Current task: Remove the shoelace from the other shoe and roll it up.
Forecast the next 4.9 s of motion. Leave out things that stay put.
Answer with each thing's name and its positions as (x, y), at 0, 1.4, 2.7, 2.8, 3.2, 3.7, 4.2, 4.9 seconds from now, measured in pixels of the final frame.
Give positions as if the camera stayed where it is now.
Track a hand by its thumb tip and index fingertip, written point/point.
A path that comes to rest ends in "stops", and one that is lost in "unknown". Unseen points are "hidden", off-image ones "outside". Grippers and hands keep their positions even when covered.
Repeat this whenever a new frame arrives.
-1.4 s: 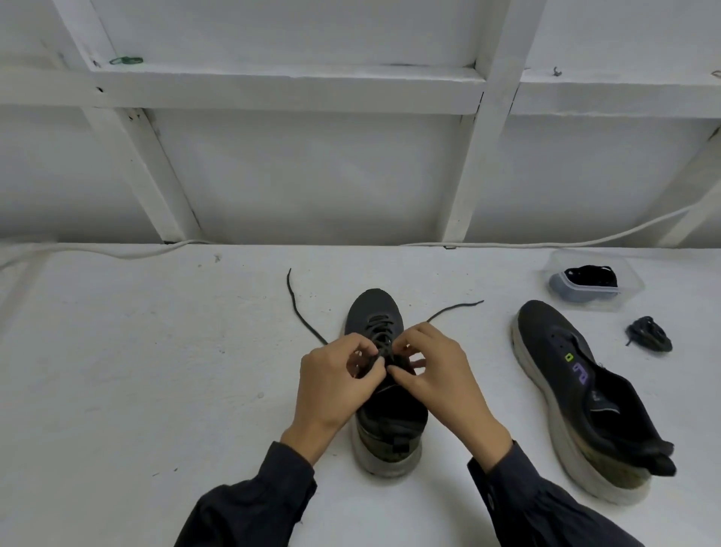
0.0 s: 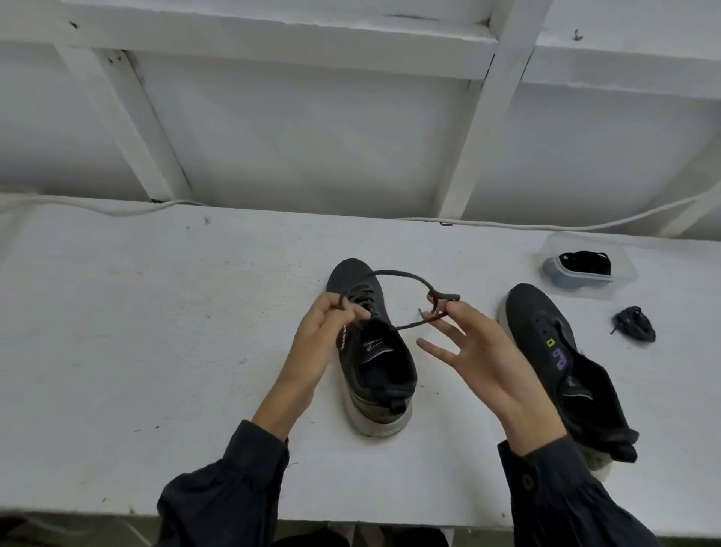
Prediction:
black shoelace: (389, 316) (374, 317) (389, 313) (399, 310) (395, 313) (401, 309) (400, 305) (370, 306)
left hand: (353, 312)/(360, 316) (360, 345)/(352, 306) (360, 338)/(357, 306) (360, 338)/(356, 305) (360, 339)/(355, 306) (359, 341)/(355, 308) (359, 340)/(355, 307) (362, 325)/(364, 324)
right hand: (438, 311)/(435, 311) (387, 321)/(383, 328) (401, 305)/(407, 310) (415, 283)/(419, 292) (413, 293)/(416, 300) (435, 267)/(436, 277) (428, 274)/(431, 291) (379, 316)/(379, 300)

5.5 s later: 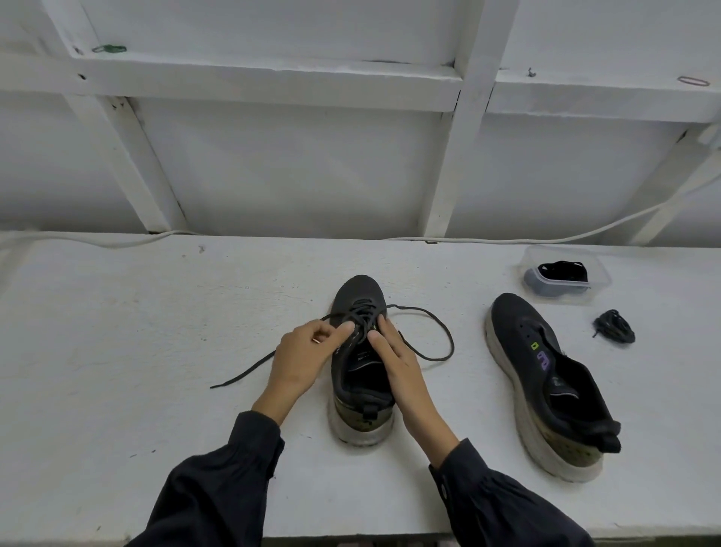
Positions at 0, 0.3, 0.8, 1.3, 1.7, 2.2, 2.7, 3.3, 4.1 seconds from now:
left hand: (351, 325)/(342, 338) (324, 301)/(327, 316) (326, 307)/(327, 328) (340, 317)/(340, 340) (343, 320)/(340, 343) (348, 321)/(342, 345) (327, 308)/(326, 324) (296, 298)/(301, 317) (356, 351)/(348, 317)

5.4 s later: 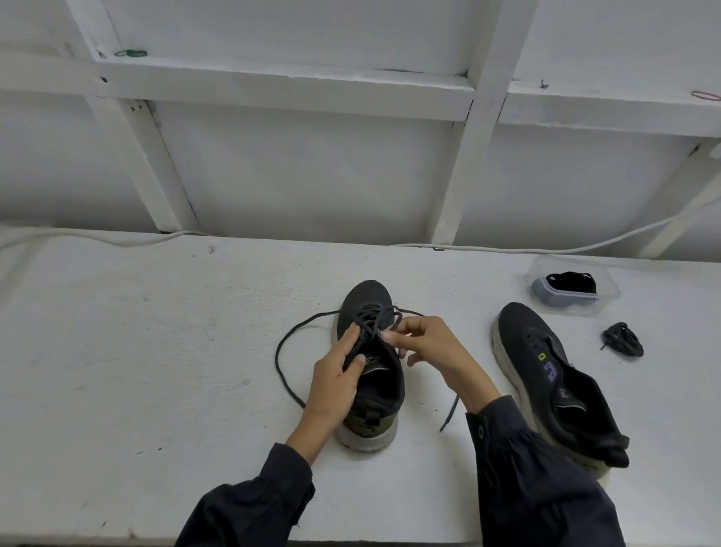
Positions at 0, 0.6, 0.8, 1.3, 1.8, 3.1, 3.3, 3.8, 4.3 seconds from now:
black shoelace: (376, 325) (386, 319) (388, 322) (385, 322) (391, 323) (407, 320) (409, 319) (406, 322) (401, 323)
left hand: (359, 355)/(356, 323) (359, 356)/(355, 325) (359, 355)/(355, 324) (358, 356)/(355, 325) (359, 356)/(356, 323) (360, 329)/(361, 332) (360, 312)/(357, 316) (357, 325)/(355, 334) (354, 314)/(347, 329)
right hand: (381, 334)/(387, 344) (411, 306)/(415, 316) (395, 320)/(399, 332) (385, 327)/(390, 340) (385, 328)/(391, 339) (376, 329)/(377, 315) (374, 331)/(374, 313) (375, 334)/(378, 316) (376, 337)/(373, 318)

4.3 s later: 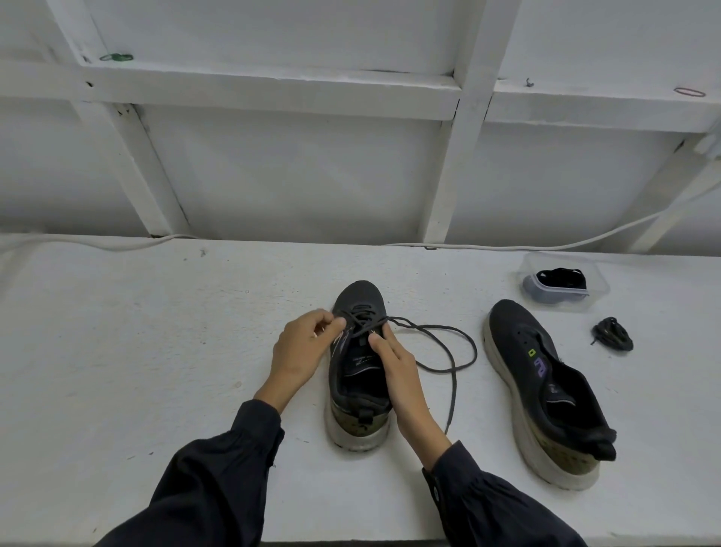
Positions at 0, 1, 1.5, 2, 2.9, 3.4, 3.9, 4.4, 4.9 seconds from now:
black shoelace: (392, 323) (379, 326) (379, 326) (368, 324) (362, 323) (358, 317) (363, 322) stops
left hand: (344, 314)/(338, 329) (317, 296)/(318, 313) (335, 313)/(334, 330) (345, 324)/(341, 337) (351, 323)/(347, 333) (308, 301)/(314, 323) (368, 344)/(344, 315) stops
right hand: (367, 337)/(364, 318) (368, 336)/(358, 329) (369, 336)/(360, 338) (368, 335)/(363, 314) (367, 336)/(362, 319) (370, 330)/(365, 329) (372, 328)/(372, 335) (375, 320)/(378, 327) (374, 323)/(375, 329)

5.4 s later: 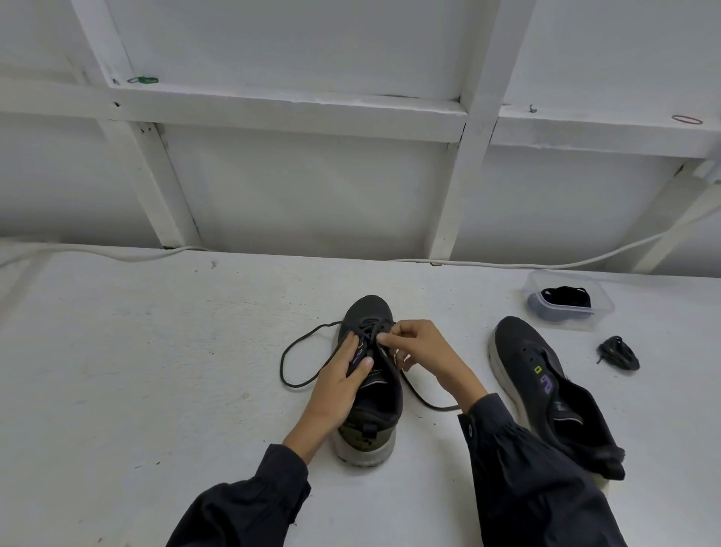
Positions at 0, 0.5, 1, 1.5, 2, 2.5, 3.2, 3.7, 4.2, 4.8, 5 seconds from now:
black shoelace: (373, 334) (379, 330) (389, 329) (397, 329) (403, 335) (401, 335) (416, 344) (417, 344) (414, 338) (412, 336) (399, 333)
left hand: (369, 357)/(357, 329) (368, 356)/(356, 331) (368, 356)/(356, 330) (367, 354)/(359, 330) (368, 353)/(358, 329) (366, 353)/(354, 329) (361, 339)/(361, 341) (359, 334)/(353, 338) (359, 321)/(353, 333) (348, 318)/(342, 329) (344, 299)/(335, 316)
right hand: (378, 335)/(390, 346) (396, 313)/(398, 321) (416, 301)/(417, 312) (416, 294)/(418, 305) (405, 303)/(411, 321) (392, 317)/(396, 335) (371, 344)/(376, 330) (370, 348)/(381, 331) stops

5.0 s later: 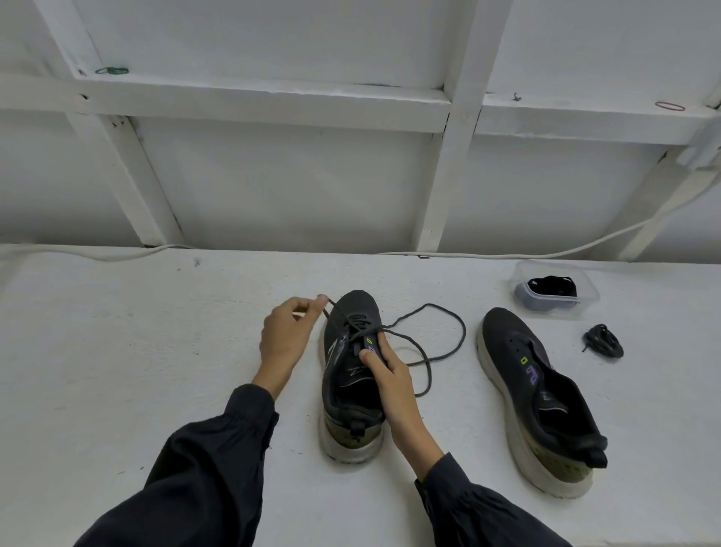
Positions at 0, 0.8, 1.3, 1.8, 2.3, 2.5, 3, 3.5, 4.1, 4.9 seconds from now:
black shoelace: (385, 328) (369, 332) (364, 330) (361, 328) (357, 326) (356, 327) (355, 325) stops
left hand: (329, 296)/(320, 313) (302, 293)/(301, 305) (307, 296)/(306, 308) (325, 300)/(321, 315) (336, 315)/(330, 327) (335, 324)/(333, 335) (306, 312)/(310, 326) (360, 339)/(344, 321) (353, 355)/(338, 321) (352, 358)/(340, 321)
right hand: (356, 349)/(366, 328) (360, 352)/(362, 330) (357, 353)/(365, 330) (356, 350)/(366, 327) (355, 351)/(367, 326) (356, 351)/(364, 326) (357, 346)/(367, 326) (367, 327)/(365, 328) (370, 327)/(373, 323) (367, 311)/(373, 317)

